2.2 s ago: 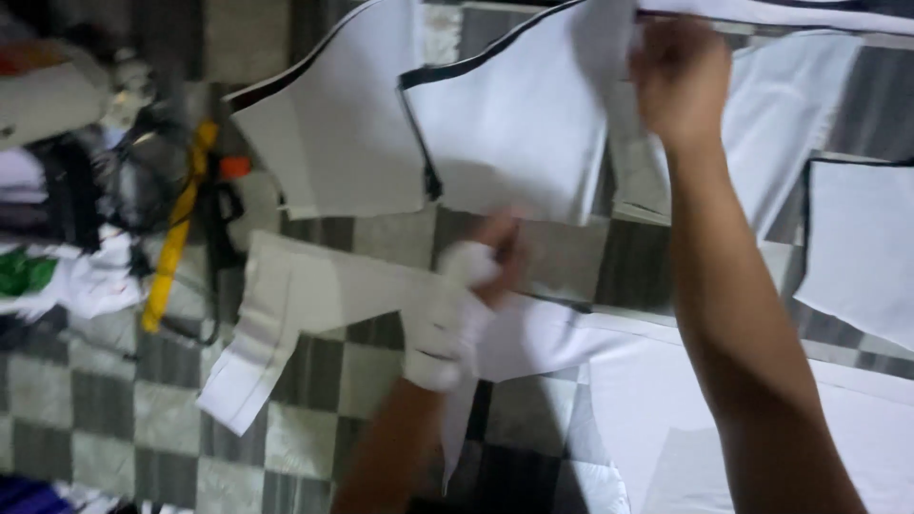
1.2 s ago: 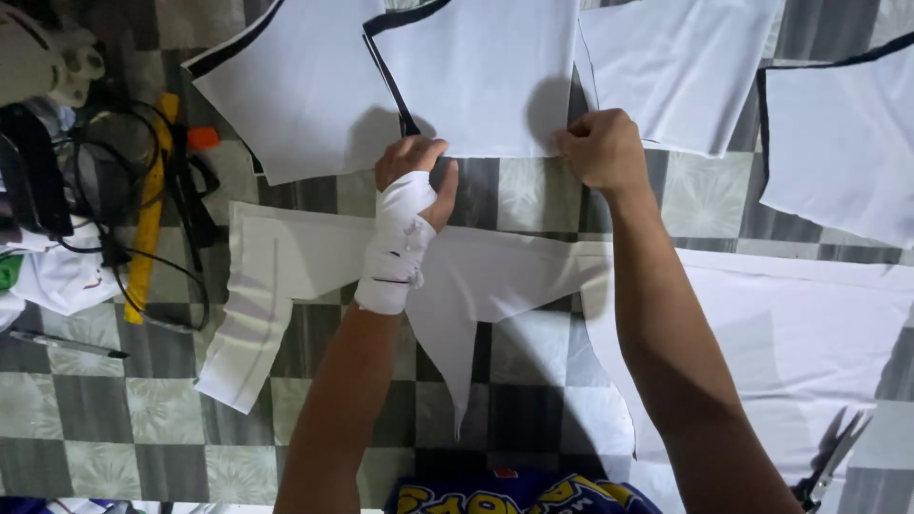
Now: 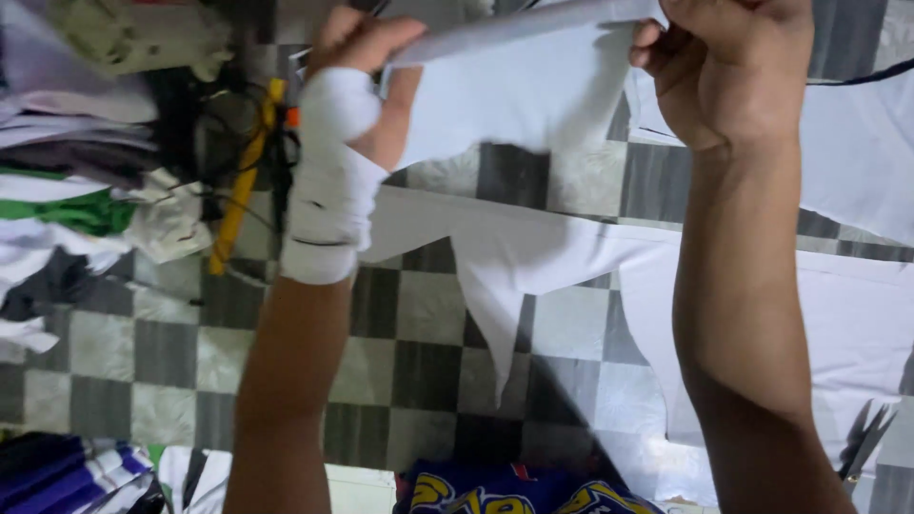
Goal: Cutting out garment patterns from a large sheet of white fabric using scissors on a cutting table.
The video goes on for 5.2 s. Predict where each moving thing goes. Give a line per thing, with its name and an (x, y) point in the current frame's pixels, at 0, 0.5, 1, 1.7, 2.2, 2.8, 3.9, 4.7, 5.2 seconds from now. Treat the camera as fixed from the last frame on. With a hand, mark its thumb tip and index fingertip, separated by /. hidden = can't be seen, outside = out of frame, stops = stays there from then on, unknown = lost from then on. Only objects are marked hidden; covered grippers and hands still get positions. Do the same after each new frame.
white fabric sleeve piece with black edge: (507, 79) outside (399, 59) (392, 63) (389, 79) (395, 40) hidden hidden hidden
large black scissors: (860, 448) hidden hidden hidden hidden hidden (829, 483) outside outside
left hand: (410, 56)/(419, 27) (281, 29)/outside (367, 143)/(370, 130) (359, 148)/(361, 134) (371, 125)/(361, 83) (421, 117)/(412, 66) (652, 462)/(669, 441) (664, 431)/(659, 408) (668, 430)/(657, 407)
right hand: outside outside/(520, 11) (482, 118)/(487, 103) (475, 127)/(476, 120) (445, 106)/(456, 83) (476, 151)/(504, 122) (794, 500)/(827, 501) outside outside

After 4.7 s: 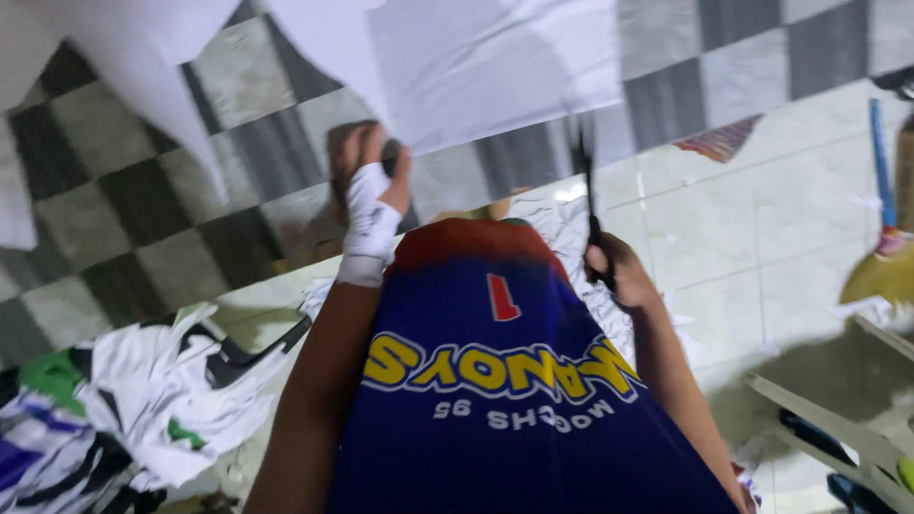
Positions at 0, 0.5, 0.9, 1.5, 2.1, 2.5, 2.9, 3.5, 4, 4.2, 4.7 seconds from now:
large black scissors: (591, 214) (598, 188) (599, 178) (601, 173) (609, 169) (617, 167) (616, 168) (606, 146) (605, 142) (606, 140) (607, 128)
left hand: (403, 152)/(383, 127) (411, 150)/(382, 127) (411, 150)/(383, 127) (410, 150)/(382, 127) (411, 154)/(382, 131) (435, 150)/(408, 122) (570, 129)/(568, 119) (569, 121)/(566, 125) (569, 119)/(567, 123) (567, 122)/(565, 125) (566, 137)/(567, 130)
right hand: (588, 247)/(585, 256) (583, 220)/(592, 238) (583, 215)/(594, 233) (591, 214)/(607, 230) (603, 212)/(614, 229) (618, 213)/(632, 231) (627, 207)/(631, 230) (606, 191)/(614, 212) (601, 188)/(619, 207) (603, 188)/(625, 207) (611, 173)/(636, 189)

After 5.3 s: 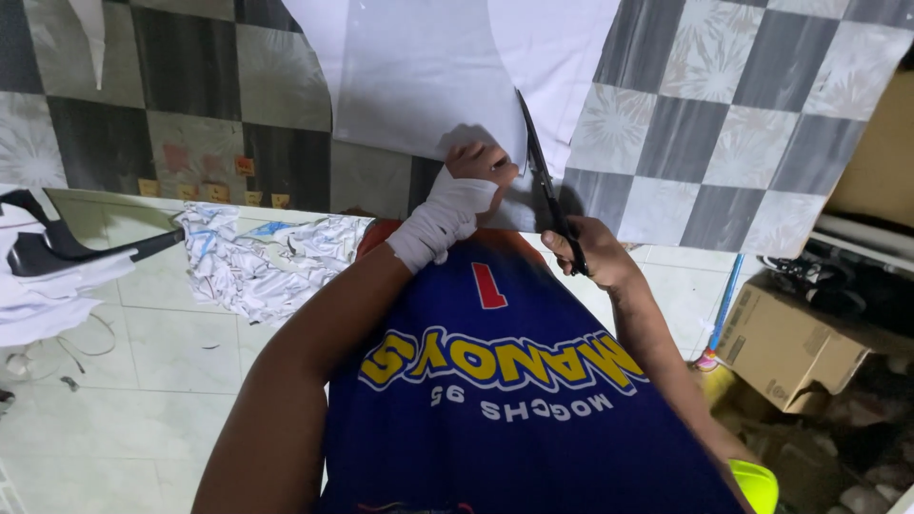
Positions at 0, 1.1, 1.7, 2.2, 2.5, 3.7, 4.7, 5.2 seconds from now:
large black scissors: (547, 183) (541, 139) (533, 131) (519, 120) (506, 108) (494, 52) (530, 34) (525, 26)
left hand: (506, 171)/(502, 178) (515, 167)/(509, 174) (509, 175)/(509, 177) (492, 199)/(490, 195) (486, 213)/(483, 201) (497, 212)/(492, 198) outside outside
right hand: (538, 230)/(558, 248) (528, 193)/(552, 212) (518, 183)/(549, 205) (505, 163)/(528, 191) (488, 150)/(506, 180) (474, 84)/(491, 122) (526, 92)/(557, 109) (519, 87)/(540, 114)

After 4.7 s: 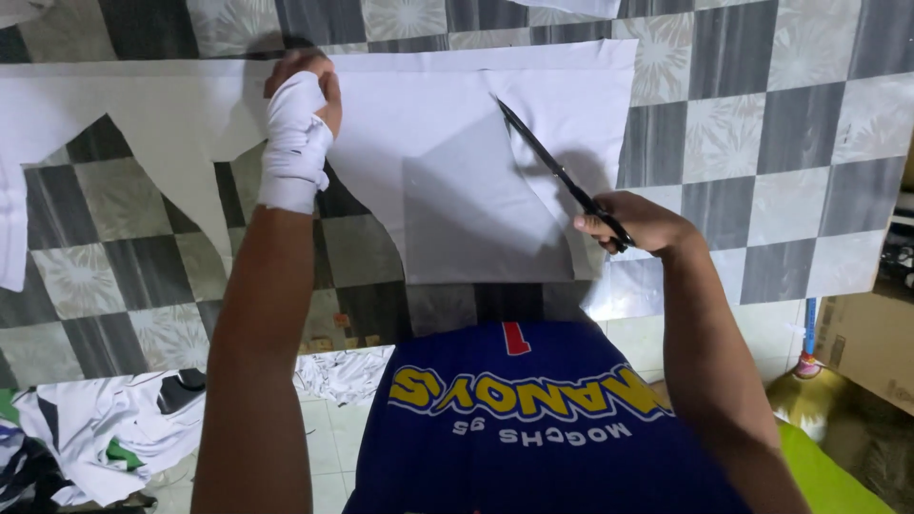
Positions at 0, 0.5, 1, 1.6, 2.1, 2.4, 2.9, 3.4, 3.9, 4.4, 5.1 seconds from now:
large black scissors: (563, 176) (557, 169) (554, 171) (552, 172) (551, 171) (551, 176) (570, 165) (606, 92) (579, 67) (574, 62) (563, 59)
left hand: (331, 77)/(332, 81) (326, 77)/(325, 85) (378, 64)/(377, 71) (475, 77)/(469, 78) (475, 74)/(472, 76) (473, 73)/(468, 76) (514, 179)/(509, 152) (526, 176)/(515, 143) stops
right hand: (570, 224)/(600, 228) (563, 222)/(585, 234) (561, 223)/(585, 234) (556, 224)/(579, 231) (557, 224)/(580, 230) (559, 227)/(583, 235) (588, 213)/(615, 219) (648, 120)/(677, 97) (634, 78)/(653, 55) (635, 67)/(644, 49) (625, 62)/(640, 43)

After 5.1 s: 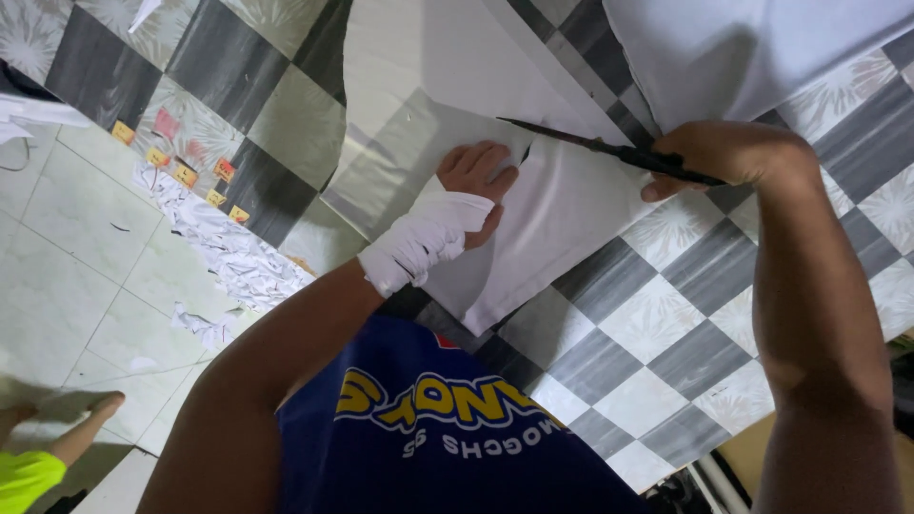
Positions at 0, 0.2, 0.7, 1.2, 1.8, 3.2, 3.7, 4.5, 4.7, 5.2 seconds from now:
large black scissors: (607, 147) (600, 146) (595, 144) (578, 145) (561, 146) (529, 136) (525, 137) (500, 171) (495, 175) (489, 177)
left hand: (493, 210)/(512, 173) (494, 209)/(511, 174) (496, 210)/(512, 174) (495, 209)/(513, 173) (497, 211)/(513, 173) (511, 204)/(524, 171) (508, 205)/(522, 172) (394, 199)/(370, 143) stops
right hand: (643, 198)/(665, 195) (637, 198)/(660, 193) (634, 195)/(660, 191) (617, 191)/(639, 190) (597, 193)/(621, 192) (560, 190)/(597, 180) (556, 193)/(596, 184) (509, 224)/(543, 228) (500, 225)/(536, 232) (490, 226)/(527, 234)

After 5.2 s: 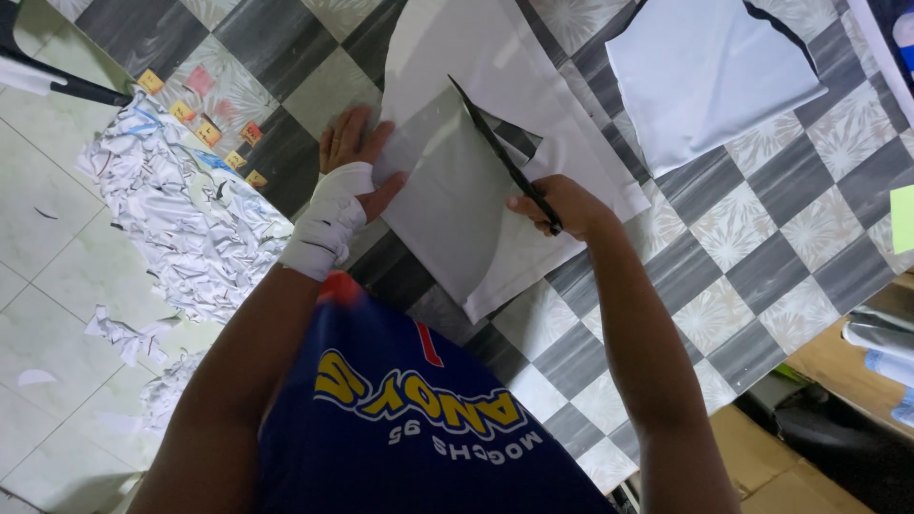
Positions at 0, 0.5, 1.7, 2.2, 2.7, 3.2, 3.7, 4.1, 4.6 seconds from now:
large black scissors: (507, 160) (507, 158) (403, 274) (268, 224) (269, 212) (261, 211) (261, 202) stops
left hand: (405, 177)/(391, 124) (405, 177)/(390, 125) (333, 159)/(348, 137) (338, 131)/(346, 126) (339, 131)/(345, 126) (337, 129)/(341, 125) (337, 132)/(341, 125) (336, 132)/(338, 124) (332, 149)/(340, 139)
right hand: (503, 204)/(535, 214) (508, 204)/(539, 214) (368, 320)/(365, 323) (208, 260)/(211, 280) (202, 241)/(205, 259) (205, 227)/(205, 249) (204, 212)/(201, 240) (203, 207)/(197, 237) (207, 205)/(198, 235)

